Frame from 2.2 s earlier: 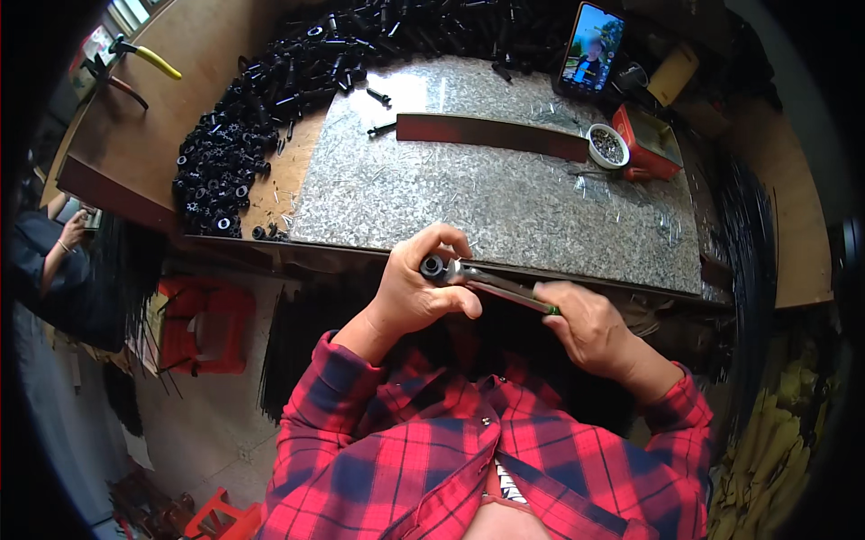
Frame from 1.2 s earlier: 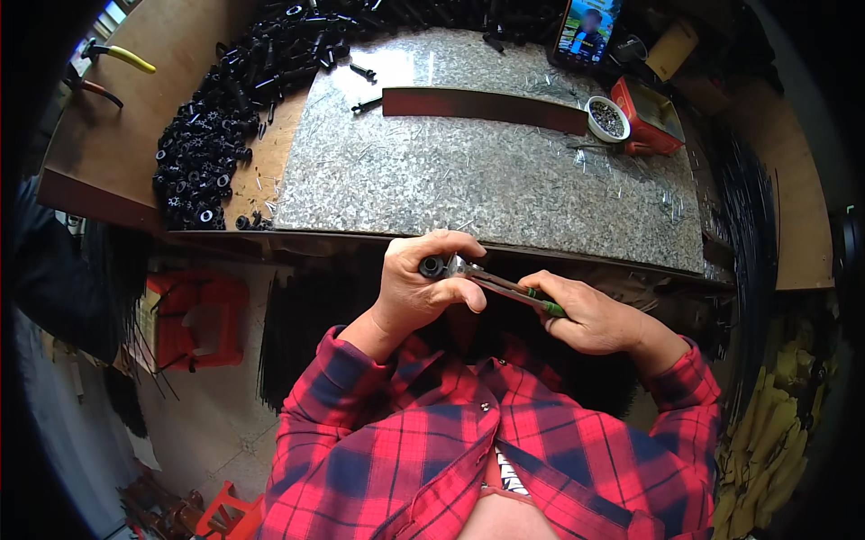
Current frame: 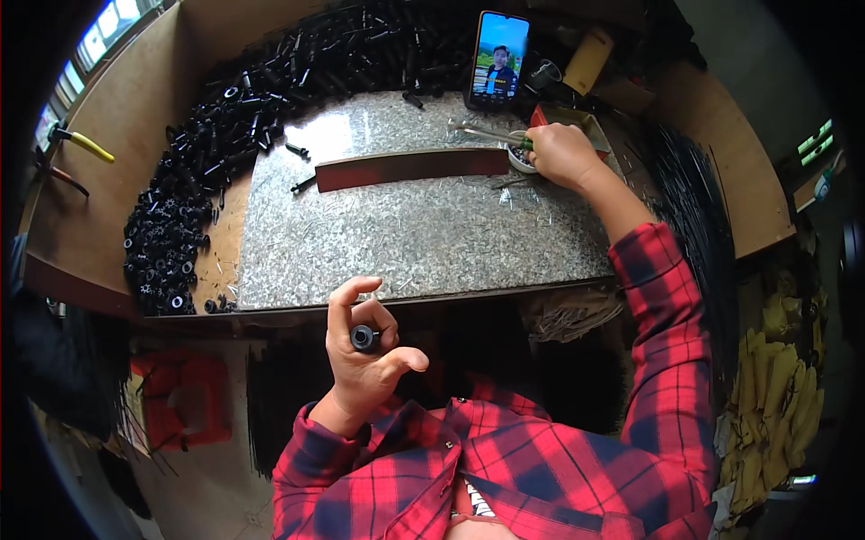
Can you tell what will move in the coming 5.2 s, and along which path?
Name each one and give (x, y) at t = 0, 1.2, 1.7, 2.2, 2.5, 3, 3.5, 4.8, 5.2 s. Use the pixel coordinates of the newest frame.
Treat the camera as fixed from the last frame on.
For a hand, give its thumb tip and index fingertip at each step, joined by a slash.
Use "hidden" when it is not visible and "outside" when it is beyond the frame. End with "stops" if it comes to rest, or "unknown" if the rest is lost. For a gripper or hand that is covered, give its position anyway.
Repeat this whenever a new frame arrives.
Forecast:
green-handled pincers: (503, 138) (435, 332) (430, 341) (410, 362) (408, 331) (401, 353) (414, 300) (464, 312) (469, 310)
black umbrella frame with round hub: (364, 337) hidden hidden (366, 346) (361, 346) (352, 345) (314, 338) (349, 334) (355, 333)
left hand: (437, 362)/(374, 278) (458, 379)/(408, 294) (457, 378)/(383, 287) (429, 352)/(365, 282) (436, 370)/(358, 286) (430, 383)/(348, 281) (378, 366)/(312, 272) (408, 329)/(359, 286) (407, 322)/(367, 289)
right hand: (534, 152)/(537, 148) (412, 344)/(411, 331) (406, 367)/(409, 333) (389, 366)/(391, 338) (378, 368)/(382, 326) (380, 354)/(373, 336) (424, 343)/(407, 292) (483, 315)/(443, 275) (490, 308)/(448, 270)

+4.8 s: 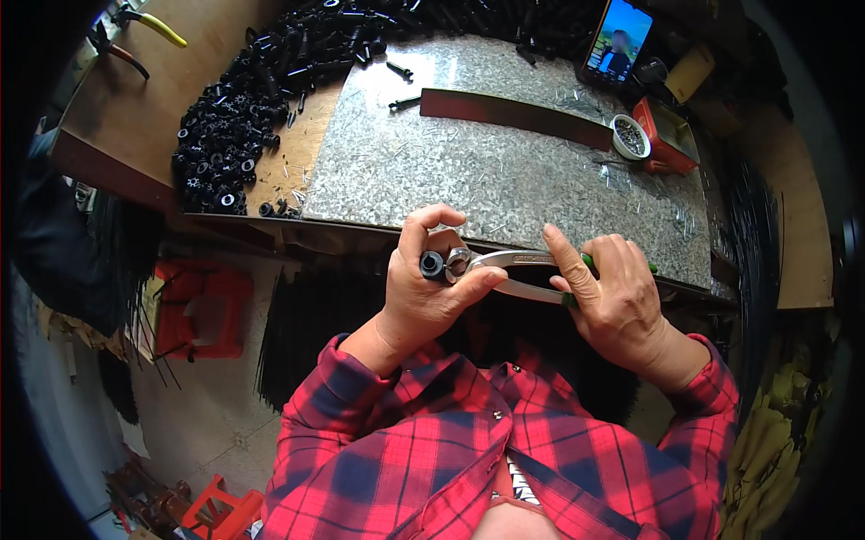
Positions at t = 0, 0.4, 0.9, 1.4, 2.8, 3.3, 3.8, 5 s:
green-handled pincers: (541, 274) (548, 273) (546, 278) (562, 285) (620, 209) stops
left hand: (498, 274)/(456, 216) (498, 266)/(465, 222) (486, 270)/(458, 224) (486, 318)/(440, 212) unknown
right hand: (569, 281)/(551, 226) (579, 275)/(557, 224) (579, 282)/(548, 227) (563, 293)/(551, 237) (640, 219)/(658, 195) (736, 297)/(741, 293) (749, 287)/(751, 288) (795, 234)/(798, 239)

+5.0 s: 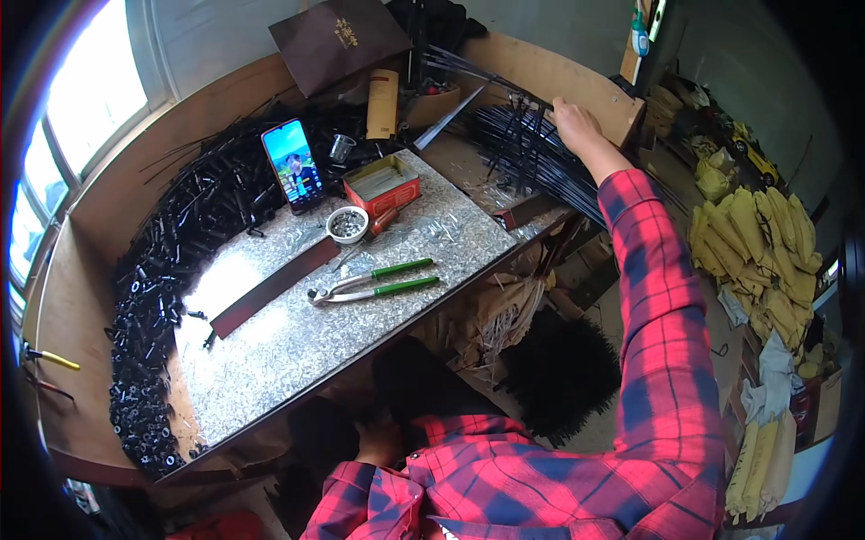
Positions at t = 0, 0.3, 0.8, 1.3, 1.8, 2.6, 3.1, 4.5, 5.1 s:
bundle of black umbrella ribs: (527, 97) (522, 98) (520, 84) (508, 54) (331, 150) (173, 305) (195, 269) (282, 327) (295, 344)
left hand: (401, 439)/(395, 432) (396, 438)/(391, 431) (394, 435)/(392, 422) (396, 442)/(389, 434) (310, 270)/(210, 219) (149, 292)/(136, 281) (183, 230)/(184, 215) (347, 389)/(310, 334) (342, 388)/(316, 337)
right hand: (554, 111)/(561, 109) (544, 102)/(550, 100) (539, 86)/(542, 81) (534, 69)/(541, 66) (397, 134)/(401, 118) (293, 311)/(283, 285) (313, 365)/(322, 373) (366, 188)/(359, 188) (397, 186)/(393, 181)

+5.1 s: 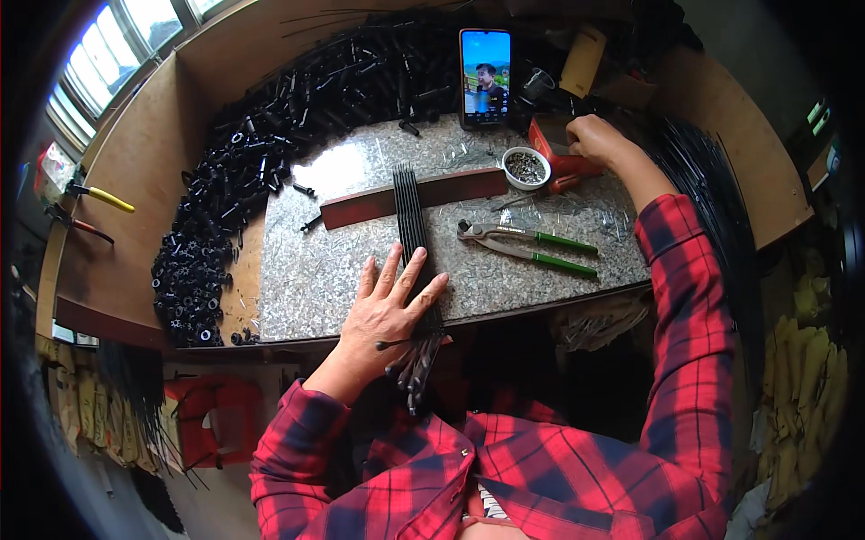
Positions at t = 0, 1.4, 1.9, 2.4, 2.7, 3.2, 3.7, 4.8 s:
right hand: (577, 152)/(574, 144) (455, 173)/(439, 169) (454, 165)/(447, 163) (446, 165)/(439, 163) (444, 165)/(433, 164) (438, 161)/(435, 153) (581, 155)/(577, 146) (518, 106)/(511, 101)

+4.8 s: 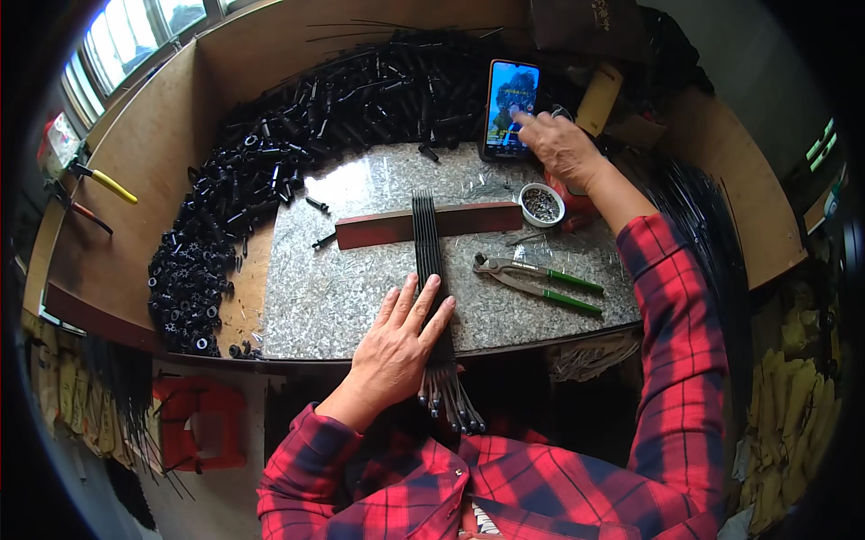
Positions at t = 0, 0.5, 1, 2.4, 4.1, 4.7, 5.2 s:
right hand: (539, 140)/(532, 134) (500, 178)/(494, 173) (479, 191)/(463, 182) (468, 196)/(460, 194) (452, 196)/(445, 192) (574, 161)/(571, 158) (584, 181)/(585, 177)

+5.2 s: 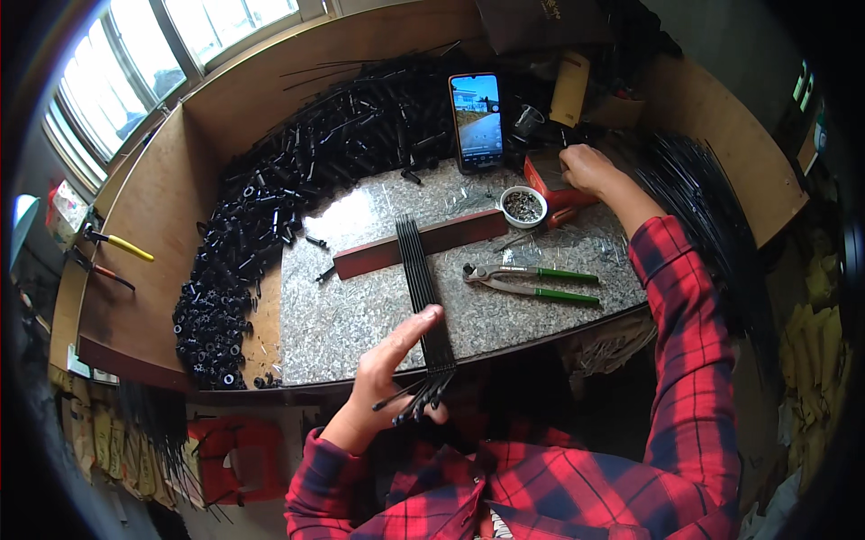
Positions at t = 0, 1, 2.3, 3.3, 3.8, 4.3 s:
bundle of black umbrella ribs: (426, 308) (431, 350) (428, 353) (430, 354) (432, 355) (428, 347)
thin metal wire: (564, 139) (470, 348) (473, 333) (465, 353) hidden hidden
left hand: (455, 419)/(433, 315) (435, 365)/(441, 334) (449, 370)/(455, 336) (449, 374)/(455, 341) (457, 379)/(467, 345) (472, 400)/(474, 348)
right hand: (570, 174)/(570, 170) (539, 335)/(500, 334) (557, 332)/(515, 322) (554, 338)/(512, 329) (548, 338)/(507, 334) (542, 358)/(520, 356)

